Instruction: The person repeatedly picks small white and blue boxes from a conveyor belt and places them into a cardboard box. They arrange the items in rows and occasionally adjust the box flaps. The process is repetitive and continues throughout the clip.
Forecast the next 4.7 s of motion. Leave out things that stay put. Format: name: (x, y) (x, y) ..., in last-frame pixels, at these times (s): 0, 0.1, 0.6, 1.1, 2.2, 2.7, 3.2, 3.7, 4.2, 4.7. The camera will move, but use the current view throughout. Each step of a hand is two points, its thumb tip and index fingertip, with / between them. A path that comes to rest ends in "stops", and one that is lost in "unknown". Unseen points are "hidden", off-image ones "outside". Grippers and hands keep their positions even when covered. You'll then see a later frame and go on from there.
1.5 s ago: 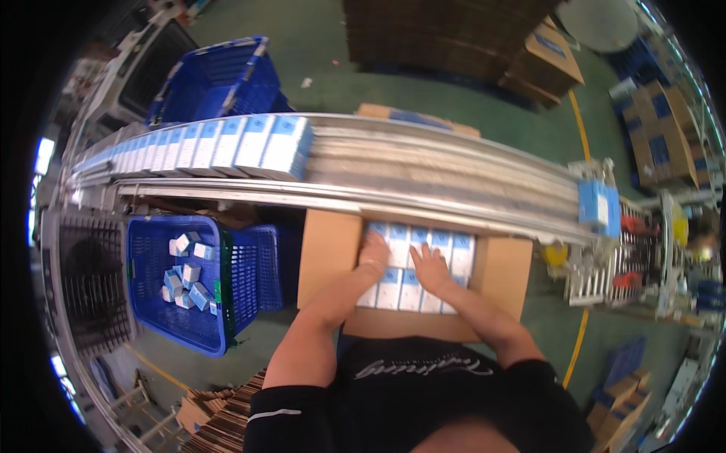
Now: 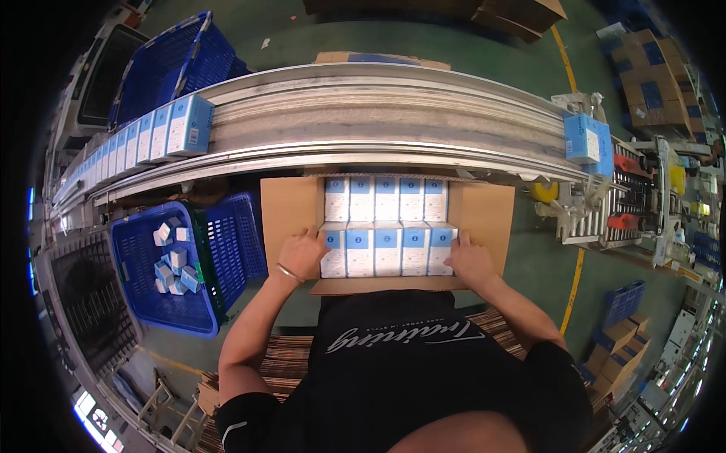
brown cardboard carton: (386, 234) (386, 234) (386, 234) (386, 234) (395, 230) (391, 221) (403, 218) (473, 238) (573, 262) (602, 192)
row of white and blue boxes: (154, 134) (154, 134) (181, 129) (328, 92) (398, 197) hidden hidden hidden hidden hidden
left hand: (330, 255)/(319, 237) (346, 241)/(336, 223) (148, 137)/(133, 149) (288, 98)/(257, 103) (341, 255)/(330, 233) (357, 231)/(371, 220) (335, 203)/(332, 196) (425, 192)/(431, 200) (540, 215)/(544, 225) (587, 187)/(573, 182)
right hand: (446, 263)/(455, 242) (444, 268)/(452, 251) (391, 131)/(395, 129) (384, 91)/(415, 85) (463, 252)/(485, 227) (423, 274)/(427, 254) (469, 212)/(471, 215) (536, 257)/(523, 261) (617, 277)/(611, 283) (609, 199)/(617, 193)

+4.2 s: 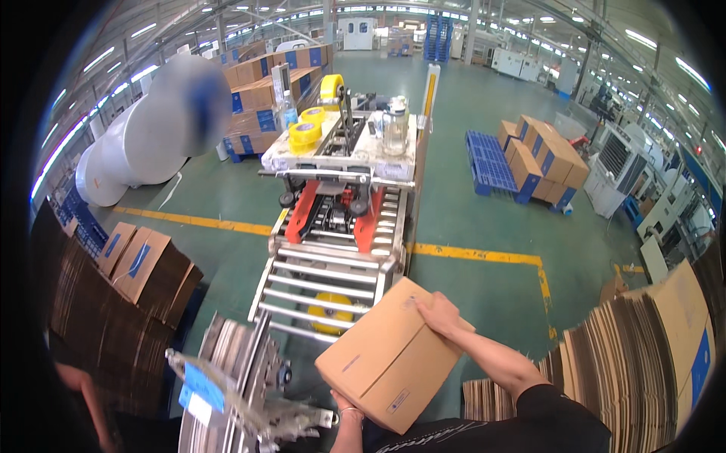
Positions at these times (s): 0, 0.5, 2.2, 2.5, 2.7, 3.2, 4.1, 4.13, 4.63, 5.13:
brown cardboard carton: (394, 354) (323, 277) hidden hidden hidden hidden hidden hidden hidden hidden
left hand: (331, 388)/(349, 376) (307, 314)/(303, 327) unknown
right hand: (417, 302)/(431, 301) (318, 290)/(314, 268) (312, 451)/(316, 444) outside unknown

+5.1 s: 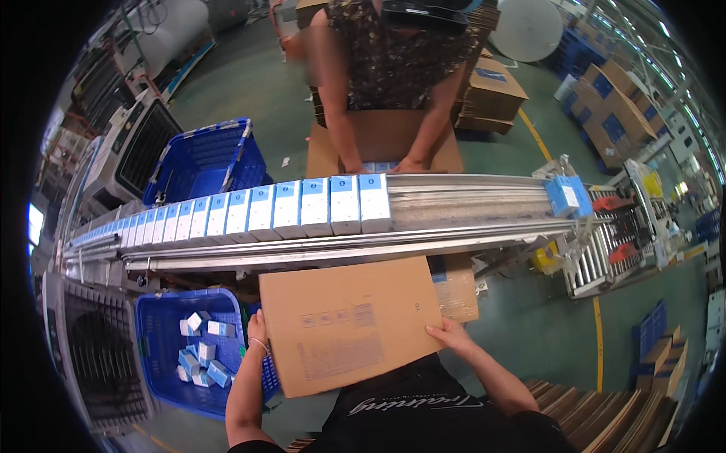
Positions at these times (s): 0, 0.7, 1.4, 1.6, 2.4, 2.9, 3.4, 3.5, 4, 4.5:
brown cardboard carton: (352, 324) (422, 302) (418, 300) (417, 299) (406, 303) stops
single white and blue box: (563, 196) (563, 196) (563, 196) (563, 196) (530, 180) (514, 185) (367, 262) (366, 227) (350, 205) (476, 189)
row of white and blue boxes: hidden hidden hidden hidden hidden hidden (213, 205) (213, 205) (275, 201) (386, 187)
left hand: (266, 309)/(272, 314) (341, 291)/(335, 295) (357, 296)/(345, 293) (354, 295)/(345, 290) (628, 400)/(635, 383) (482, 326)/(490, 311) (368, 278)/(349, 255) (322, 241)/(309, 229) (253, 199)/(225, 209) (343, 220)/(301, 207)
right hand: (432, 327)/(431, 316) (453, 293)/(465, 263) (456, 290)/(463, 276) (459, 294)/(462, 285) (535, 175)/(543, 164) (542, 176)/(501, 175) (379, 300)/(383, 222) (360, 247)/(374, 195) (345, 202)/(371, 195) (457, 200)/(479, 176)

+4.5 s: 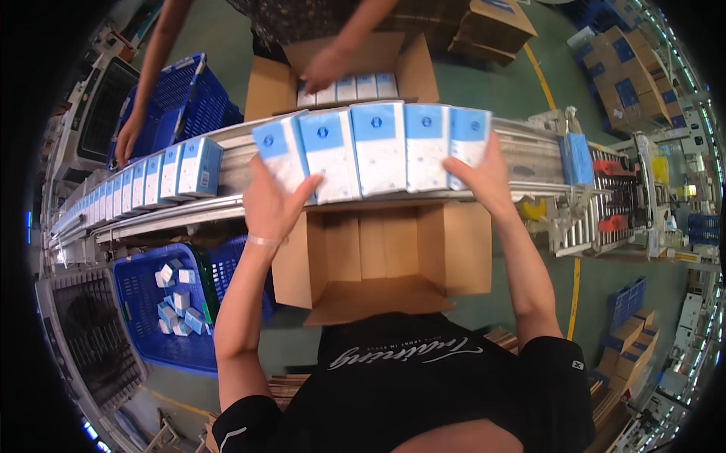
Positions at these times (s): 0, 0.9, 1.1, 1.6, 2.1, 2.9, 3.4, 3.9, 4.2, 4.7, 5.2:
brown cardboard carton: (380, 255) (380, 255) (382, 258) (365, 254) (369, 253) (399, 253) (381, 252) (377, 249) (367, 257) stops
single white and blue box: (467, 147) (414, 260) stops
row of white and blue boxes: (365, 151) (369, 266) stops
row of white and blue boxes: hidden hidden hidden hidden hidden hidden hidden (112, 201) (112, 201) (159, 176) (227, 153)
left hand: (317, 177)/(271, 161) (314, 250)/(298, 238) (319, 258)/(308, 248) (319, 257)/(313, 241) (328, 247)/(322, 244) (283, 233)/(272, 237) (312, 247)/(294, 234) (322, 253)/(306, 240) (179, 191)/(165, 183) (129, 189)/(121, 201) (185, 165)/(167, 164)
right hand: (445, 160)/(474, 133) (399, 277)/(398, 265) (422, 256)/(419, 246) (431, 247)/(432, 246) (432, 245)/(435, 242) (464, 259)/(469, 248) (478, 262)/(484, 254) (411, 176)/(412, 168) (380, 163)/(381, 156) (383, 161)/(387, 161) (371, 157)/(378, 151)

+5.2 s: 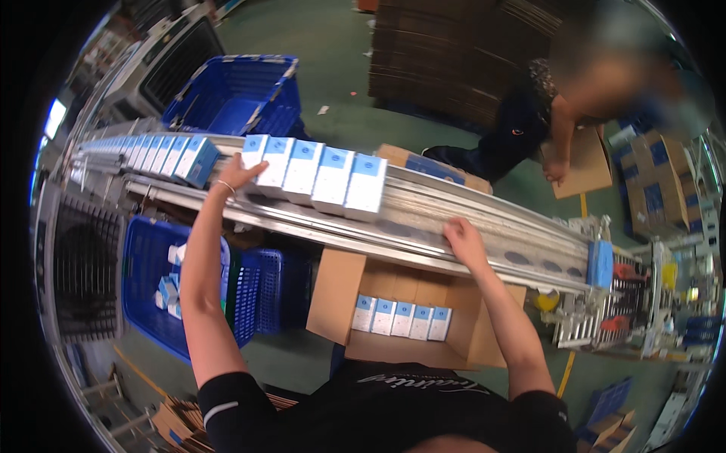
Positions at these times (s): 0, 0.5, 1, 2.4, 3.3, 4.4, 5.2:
row of white and blue boxes: (309, 173) (453, 230) (404, 289) (410, 285) (410, 285) (410, 285) hidden
row of white and blue boxes: hidden hidden (193, 156) (392, 193) (405, 324) stops
row of white and blue boxes: hidden hidden hidden hidden (195, 161) (385, 192) (410, 287)
left hand: (264, 167)/(241, 156) (393, 244)/(352, 208) (368, 292)/(356, 272) (358, 187)/(327, 173) (382, 322)/(374, 317) (344, 189)/(313, 177) (379, 293)/(369, 282)
right hand: (444, 227)/(449, 222) (494, 260)/(515, 238) (425, 299)/(441, 287) (436, 203)/(457, 200) (435, 314)/(437, 312) (439, 206)/(456, 200) (434, 300)/(453, 288)

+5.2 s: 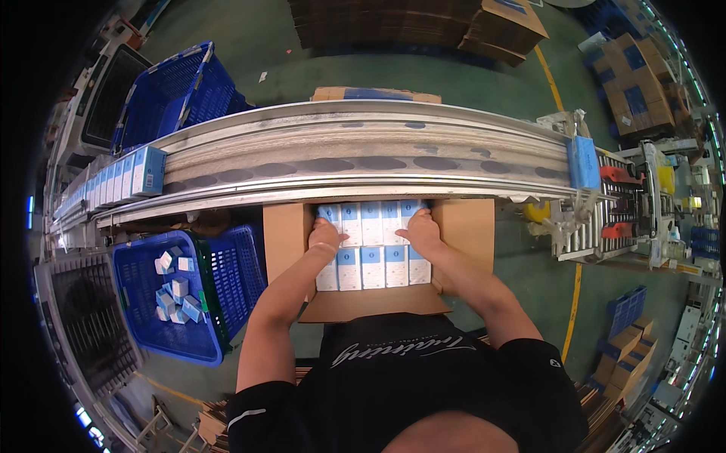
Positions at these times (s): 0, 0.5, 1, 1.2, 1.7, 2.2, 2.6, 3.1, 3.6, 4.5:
row of white and blue boxes: (125, 179) (125, 179) (153, 172) (159, 178) (323, 137) (371, 274) stops
row of white and blue boxes: hidden hidden hidden hidden hidden (117, 188) (117, 188) (145, 180) (250, 143) (370, 227)
left hand: (342, 238)/(331, 229) (327, 248)/(323, 231) (132, 171)/(119, 185) (134, 178)/(123, 189) (277, 147)/(247, 133) (322, 262)/(312, 250) (348, 263)/(341, 241) (124, 183)/(113, 198) (211, 150)/(197, 151) (281, 229)/(269, 226)
right hand: (401, 231)/(419, 214) (365, 227)/(360, 209) (351, 162)/(357, 163) (346, 164)/(352, 165) (390, 141)/(420, 115) (427, 286)/(436, 267) (354, 207)/(356, 195) (351, 161)/(355, 158) (331, 130)/(356, 121) (431, 227)/(443, 213)

